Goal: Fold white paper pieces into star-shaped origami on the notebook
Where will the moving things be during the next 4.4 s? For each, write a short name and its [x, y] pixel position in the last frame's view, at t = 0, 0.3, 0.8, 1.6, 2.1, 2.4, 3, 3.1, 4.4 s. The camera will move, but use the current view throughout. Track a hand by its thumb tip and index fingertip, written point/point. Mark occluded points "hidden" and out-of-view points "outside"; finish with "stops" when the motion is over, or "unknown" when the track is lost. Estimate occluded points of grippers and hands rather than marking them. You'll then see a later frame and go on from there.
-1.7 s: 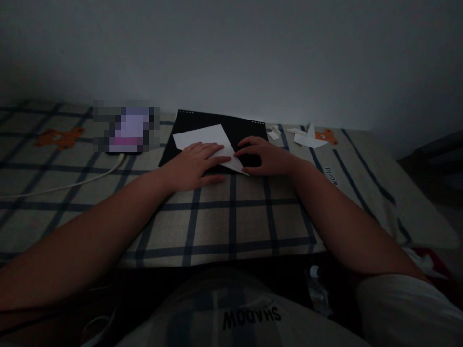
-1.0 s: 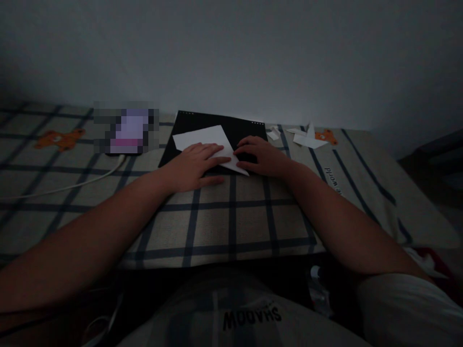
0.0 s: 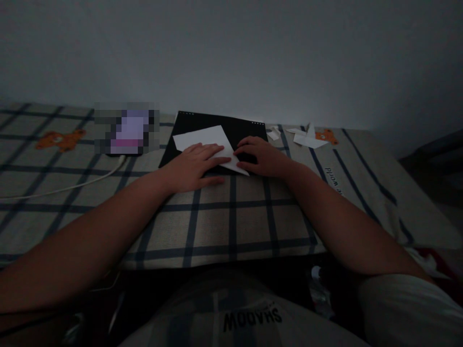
left hand: [223, 180]/[228, 159] [224, 180]/[229, 159] [224, 181]/[229, 159] [223, 183]/[229, 161] [223, 183]/[228, 161] [223, 183]/[228, 161] [222, 181]/[228, 161] [222, 180]/[228, 160] [219, 161]/[220, 160]
right hand: [238, 165]/[232, 158] [238, 165]/[231, 157] [238, 166]/[231, 157] [237, 167]/[231, 159] [237, 167]/[231, 159] [237, 167]/[231, 159] [237, 166]/[231, 156] [237, 166]/[231, 155] [232, 160]/[222, 155]

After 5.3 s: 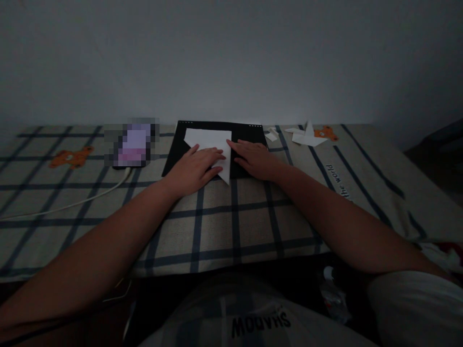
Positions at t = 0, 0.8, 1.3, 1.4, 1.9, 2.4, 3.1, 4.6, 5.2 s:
right hand: [236, 159]/[225, 143] [238, 158]/[225, 148] [239, 158]/[225, 142] [239, 158]/[225, 142] [238, 156]/[224, 141] [236, 159]/[225, 136] [236, 158]/[225, 135] [235, 158]/[224, 154] [231, 161]/[224, 153]

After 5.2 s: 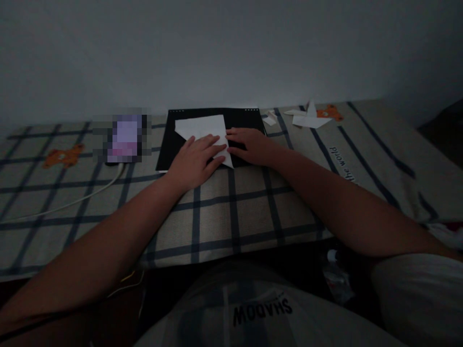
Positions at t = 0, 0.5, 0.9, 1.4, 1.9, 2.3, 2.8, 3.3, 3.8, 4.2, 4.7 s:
right hand: [227, 150]/[220, 142] [229, 148]/[224, 145] [230, 151]/[224, 146] [229, 151]/[225, 148] [232, 144]/[230, 147] [229, 150]/[227, 150] [230, 156]/[227, 151] [232, 162]/[226, 152] [229, 166]/[226, 151] [229, 166]/[226, 152] [231, 160]/[228, 162]

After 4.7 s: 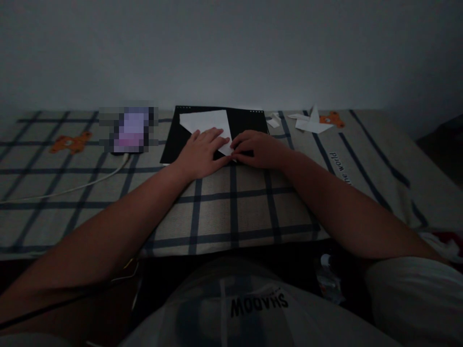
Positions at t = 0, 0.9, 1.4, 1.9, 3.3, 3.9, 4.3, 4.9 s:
left hand: [230, 157]/[228, 141] [227, 154]/[228, 142] [227, 154]/[228, 141] [227, 154]/[229, 141] [226, 154]/[228, 140] stops
right hand: [234, 157]/[231, 159] [237, 158]/[229, 163] [240, 163]/[236, 171] [237, 160]/[232, 166] [232, 136]/[228, 127] [232, 137]/[228, 129] [230, 139]/[227, 126] [232, 141]/[226, 131]

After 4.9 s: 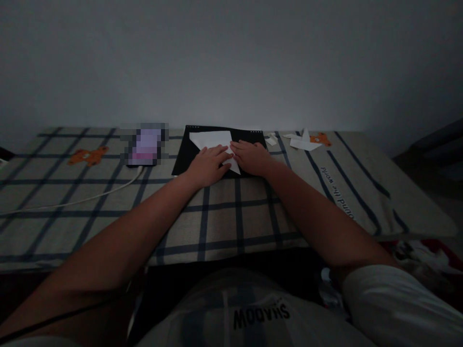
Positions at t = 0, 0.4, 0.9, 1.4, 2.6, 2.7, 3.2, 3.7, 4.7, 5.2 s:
left hand: [229, 164]/[232, 156] [229, 165]/[232, 155] [225, 162]/[223, 142] [216, 152]/[221, 143] [226, 161]/[226, 153] [226, 161]/[226, 152] [227, 163]/[218, 146] [208, 151]/[212, 145] [220, 155]/[209, 139] [207, 151]/[203, 136]

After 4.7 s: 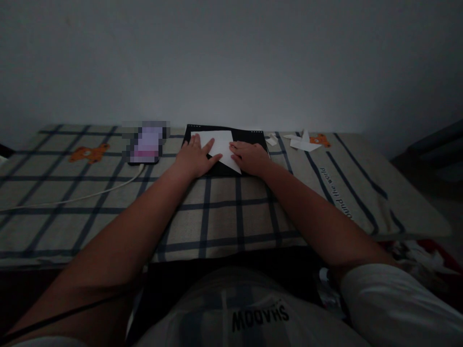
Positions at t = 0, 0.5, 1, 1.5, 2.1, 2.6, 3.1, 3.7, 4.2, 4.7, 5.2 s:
large folded white paper: [218, 146] [219, 146] [218, 146] [219, 147] [218, 146] [219, 145] [220, 146] [218, 144] [219, 144] [221, 144] [230, 150]
left hand: [221, 154]/[210, 139] [208, 150]/[205, 135] [226, 162]/[213, 145] [227, 166]/[217, 147] [225, 165]/[209, 145] [236, 180]/[232, 157] [239, 184]/[233, 156] [230, 177]/[234, 174] [230, 177]/[234, 171] [230, 178]/[234, 171] [228, 175]/[226, 178]
right hand: [233, 156]/[228, 147] [233, 156]/[228, 149] [233, 156]/[228, 148] [234, 156]/[229, 147] [234, 156]/[229, 148] [234, 157]/[229, 148] [242, 174]/[233, 173] [246, 173]/[235, 174] [245, 173]/[234, 172] [245, 176]/[237, 179] [249, 164]/[238, 157]

